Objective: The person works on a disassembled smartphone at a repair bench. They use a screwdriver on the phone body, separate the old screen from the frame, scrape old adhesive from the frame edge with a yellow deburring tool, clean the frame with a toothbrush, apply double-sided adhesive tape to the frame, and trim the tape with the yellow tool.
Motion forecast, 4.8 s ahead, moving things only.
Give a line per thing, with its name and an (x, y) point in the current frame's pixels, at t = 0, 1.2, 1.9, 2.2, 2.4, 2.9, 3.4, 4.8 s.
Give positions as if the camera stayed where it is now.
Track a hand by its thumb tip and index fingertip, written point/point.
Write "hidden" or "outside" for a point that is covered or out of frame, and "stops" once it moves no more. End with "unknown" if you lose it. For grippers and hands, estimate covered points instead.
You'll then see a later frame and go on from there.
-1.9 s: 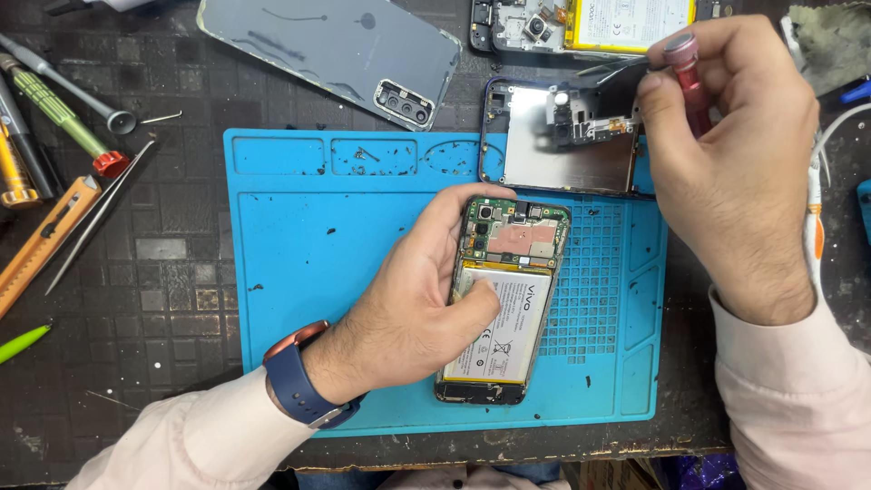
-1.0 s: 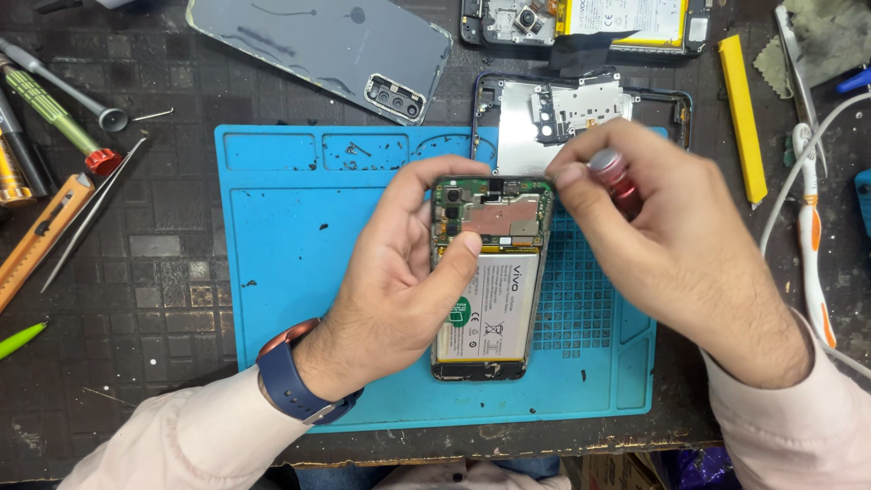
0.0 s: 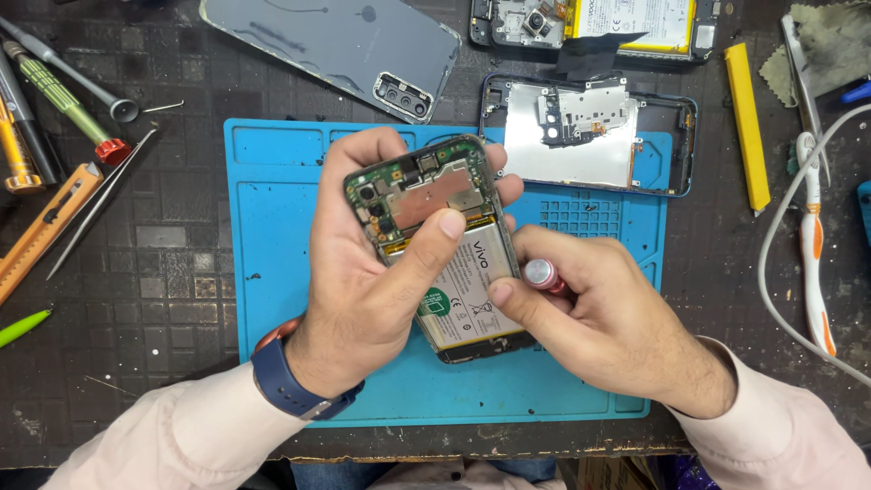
opened smartphone with cracked black screen: (446, 250) (456, 262) (456, 267) (450, 267) (454, 266) (455, 265) (448, 265) (462, 261)
red precision screwdriver: (550, 282) (548, 276) (574, 260) (569, 266) (570, 265) (576, 266) (569, 269) (579, 266)
left hand: (445, 220)/(410, 160) (440, 232)/(457, 176) (450, 211)/(470, 177) (440, 210)/(462, 179) (444, 212)/(465, 178) (455, 215)/(470, 171) (448, 219)/(458, 179) (463, 218)/(476, 170)
right hand: (500, 292)/(534, 301) (535, 309)/(509, 270) (520, 273)/(511, 273) (510, 286)/(507, 284) (513, 282)/(511, 280) (517, 278)/(517, 279) (510, 277)/(508, 280) (523, 273)/(520, 275)

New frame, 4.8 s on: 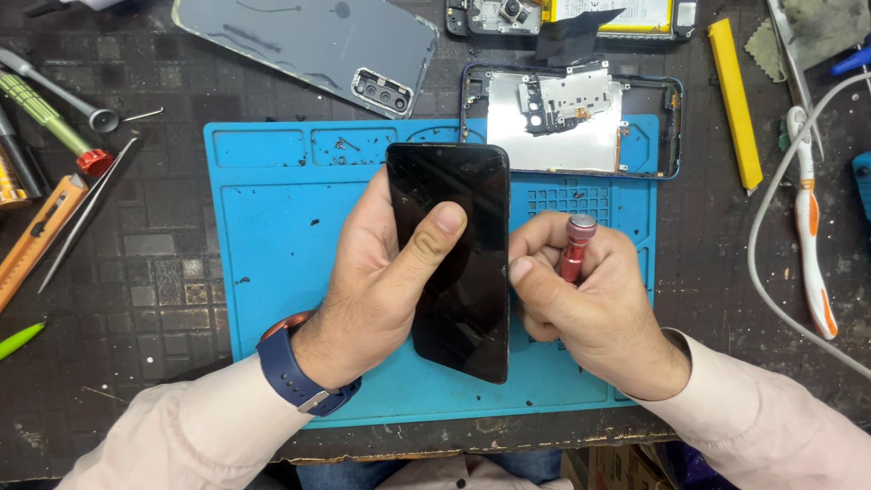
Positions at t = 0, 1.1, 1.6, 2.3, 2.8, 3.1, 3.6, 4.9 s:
left hand: (451, 211)/(464, 163) (458, 216)/(468, 164) (457, 215)/(470, 161) (459, 215)/(472, 170) (467, 213)/(478, 156) (468, 217)/(477, 157) (468, 215)/(484, 170) (470, 221)/(484, 168)
right hand: (518, 264)/(515, 267) (520, 272)/(520, 274) (520, 271)/(520, 273) (524, 274)/(525, 276) (529, 272)/(534, 276) (532, 272)/(537, 275) stops

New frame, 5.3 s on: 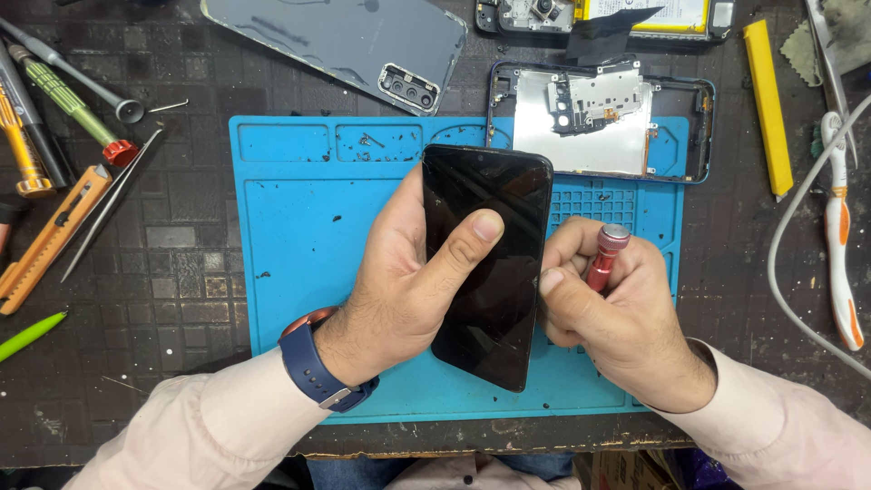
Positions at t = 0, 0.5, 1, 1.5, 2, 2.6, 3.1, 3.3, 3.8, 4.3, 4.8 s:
opened smartphone with cracked black screen: (483, 263) (481, 261) (509, 249) (507, 249) (390, 279) (405, 279) (467, 272) (457, 275) (401, 289) (421, 289) (462, 287)
red precision screwdriver: (600, 264) (597, 264) (630, 232) (626, 232) (627, 240) (618, 243) (617, 241) (616, 241) (614, 242) stops
left hand: (490, 223)/(504, 170) (485, 221)/(498, 165) (473, 220)/(503, 188) (476, 217)/(501, 189) (373, 169)/(409, 216) (392, 176)/(423, 215) (446, 228)/(486, 156) (439, 222)/(469, 161) (313, 203)/(437, 220) (347, 201)/(459, 218) (449, 229)/(475, 197)
right hand: (546, 278)/(552, 282) (550, 275)/(553, 279) (599, 229)/(594, 232) (595, 231)/(591, 232) (597, 247)/(590, 241) (589, 253)/(582, 249) (588, 248)/(579, 245) (586, 250)/(577, 247) (584, 254)/(578, 247) (587, 257)/(576, 249) (582, 261)/(570, 252)

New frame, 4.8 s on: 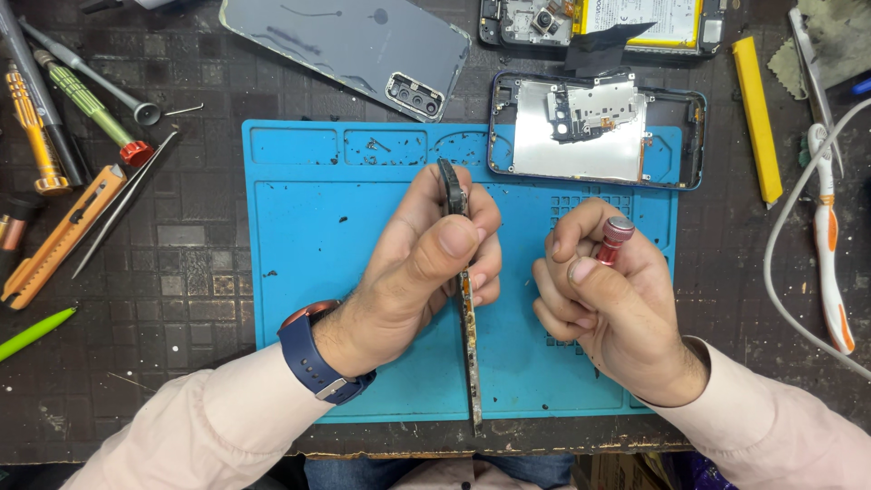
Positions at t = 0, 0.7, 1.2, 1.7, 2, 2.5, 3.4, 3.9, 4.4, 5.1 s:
opened smartphone with cracked black screen: (464, 289) (472, 289) (474, 291) (471, 284) (492, 268) (483, 286) (467, 294) stops
red precision screwdriver: (608, 250) (602, 256) (599, 259) (689, 230) (742, 135) (748, 103) (694, 51) (834, 30) outside (714, 97)
metal motherboard shield with black film: (595, 95) (595, 95) (595, 95) (595, 95) (595, 95) (595, 95) (610, 104) (698, 82) (798, 72) (840, 42)
left hand: (453, 229)/(476, 201) (462, 232)/(479, 212) (460, 229)/(479, 202) (503, 322)/(479, 211) (496, 376)/(527, 153) (504, 344)/(554, 204) (506, 354)/(544, 247) (507, 356)/(546, 250) (505, 357)/(543, 262) (513, 352)/(534, 259)
right hand: (580, 265)/(569, 256) (569, 272)/(564, 266) (582, 283)/(565, 261) (642, 234)/(649, 219) (695, 137)/(701, 125) (713, 113)/(706, 93) (642, 55)/(657, 41) (786, 50)/(783, 62) outside (677, 77)/(686, 69)

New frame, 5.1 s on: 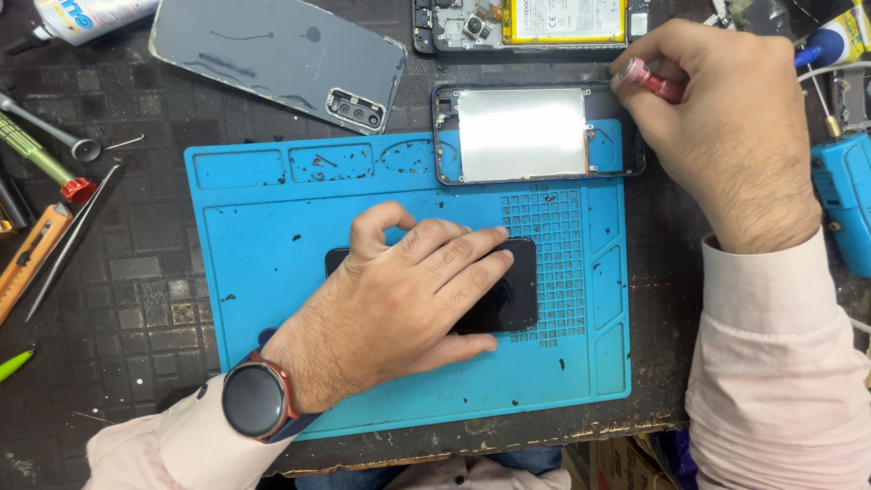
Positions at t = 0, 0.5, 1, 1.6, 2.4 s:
red precision screwdriver: (659, 84) (702, 81) (703, 225) (721, 270) (584, 151)
blue phone frame with silver plate: (538, 133) (523, 103) (492, 191) (510, 238) (460, 166)
left hand: (489, 350)/(500, 257) (458, 246)/(357, 130) (405, 212)/(381, 198) (419, 233)/(386, 219) (402, 188)/(349, 145)
right hand: (622, 68)/(630, 59) (699, 58)/(693, 58) (658, 156)/(702, 137) (684, 205)/(757, 165) (563, 131)/(571, 111)

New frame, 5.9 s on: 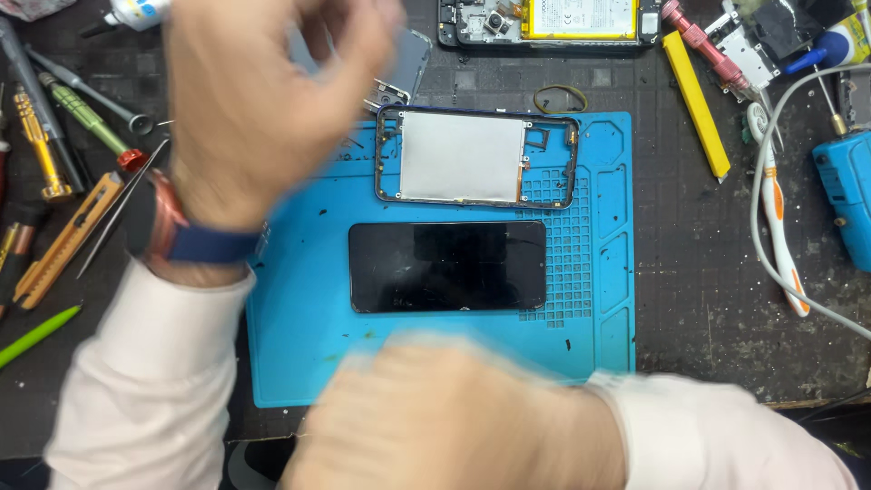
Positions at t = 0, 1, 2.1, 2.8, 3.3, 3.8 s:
blue phone frame with silver plate: (475, 159) (474, 155) (502, 239) (476, 188) (480, 187) (476, 154)
left hand: (364, 24)/(343, 45) (381, 131)/(358, 123) (428, 228)/(411, 224) (389, 212)/(356, 184) (386, 214)/(358, 185) (385, 183)/(363, 144)
right hand: (360, 479)/(359, 448) (566, 120)/(556, 105) (694, 200)/(695, 204) (511, 284)/(513, 266) (507, 260)/(506, 249) (511, 234)/(543, 213)

